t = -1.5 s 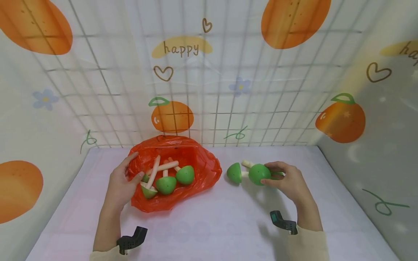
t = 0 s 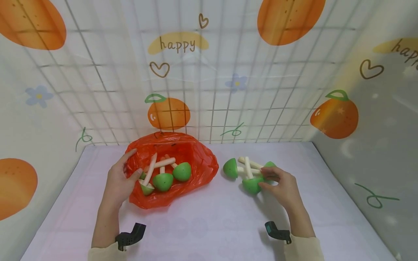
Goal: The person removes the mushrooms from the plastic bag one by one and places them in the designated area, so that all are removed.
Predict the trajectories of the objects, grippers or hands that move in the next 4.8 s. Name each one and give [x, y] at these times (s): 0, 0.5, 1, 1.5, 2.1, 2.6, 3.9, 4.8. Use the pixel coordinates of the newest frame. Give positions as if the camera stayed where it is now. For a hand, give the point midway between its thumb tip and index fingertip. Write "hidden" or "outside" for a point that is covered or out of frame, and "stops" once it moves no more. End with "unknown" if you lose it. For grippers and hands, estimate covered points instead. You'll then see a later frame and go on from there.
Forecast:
green-capped toy mushroom: [181, 171] [181, 171] [181, 171] [181, 171] [181, 171] [181, 171] [182, 169] [187, 165]
right hand: [271, 174] [268, 171] [244, 166] [217, 168] [203, 168] [199, 167] [197, 166] [204, 163]

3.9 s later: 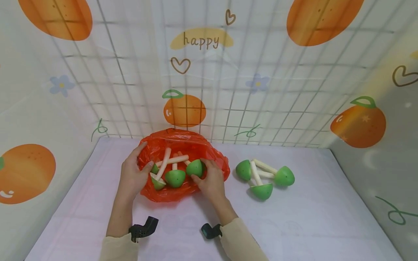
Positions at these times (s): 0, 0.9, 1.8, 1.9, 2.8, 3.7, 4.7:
green-capped toy mushroom: [194, 167] [201, 164] [217, 164] [219, 163] [270, 154] [307, 162] [311, 175]
right hand: [210, 165] [218, 163] [233, 163] [236, 163] [282, 154] [318, 161] [323, 174]

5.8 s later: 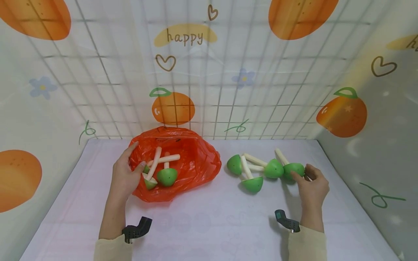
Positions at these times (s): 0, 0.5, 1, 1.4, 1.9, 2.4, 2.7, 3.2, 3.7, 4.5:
right hand: [310, 166] [310, 156] [283, 147] [255, 148] [220, 150] [196, 157] [186, 159] [175, 161] [171, 161] [169, 161]

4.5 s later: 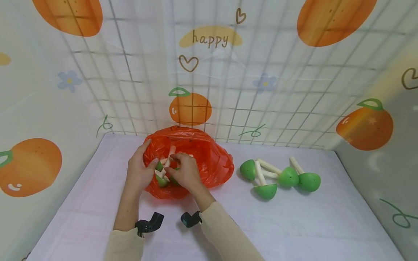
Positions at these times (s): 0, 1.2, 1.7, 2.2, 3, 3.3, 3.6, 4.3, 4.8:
green-capped toy mushroom: [163, 175] [162, 174] [163, 175] [163, 175] [163, 175] [164, 174] [164, 172] [173, 163] [192, 157]
right hand: [183, 161] [182, 161] [182, 163] [183, 163] [183, 159] [183, 159] [183, 157] [193, 149] [214, 144]

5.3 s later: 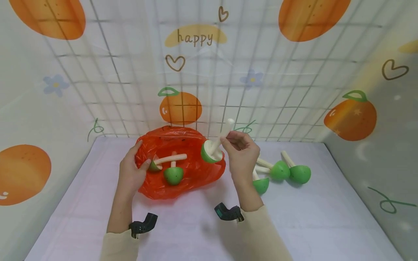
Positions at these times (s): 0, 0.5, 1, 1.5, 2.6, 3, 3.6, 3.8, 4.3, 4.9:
green-capped toy mushroom: [214, 147] [232, 144] [244, 140] [246, 143] [244, 144] [243, 147] [245, 147] [246, 147] [250, 145] [254, 145]
right hand: [237, 135] [255, 131] [267, 129] [267, 132] [264, 135] [263, 139] [268, 140] [269, 140] [275, 141] [285, 142]

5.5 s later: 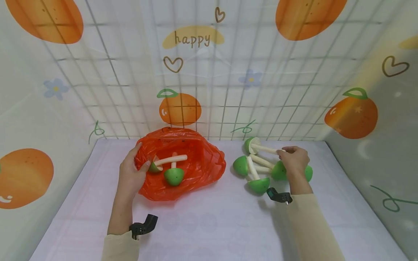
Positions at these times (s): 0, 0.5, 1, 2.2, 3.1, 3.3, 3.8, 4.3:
green-capped toy mushroom: [163, 161] [163, 161] [163, 161] [163, 161] [163, 161] [163, 161] [163, 164] [160, 172]
right hand: [290, 149] [292, 147] [290, 142] [214, 146] [199, 155] [198, 155] [197, 156] [191, 159]

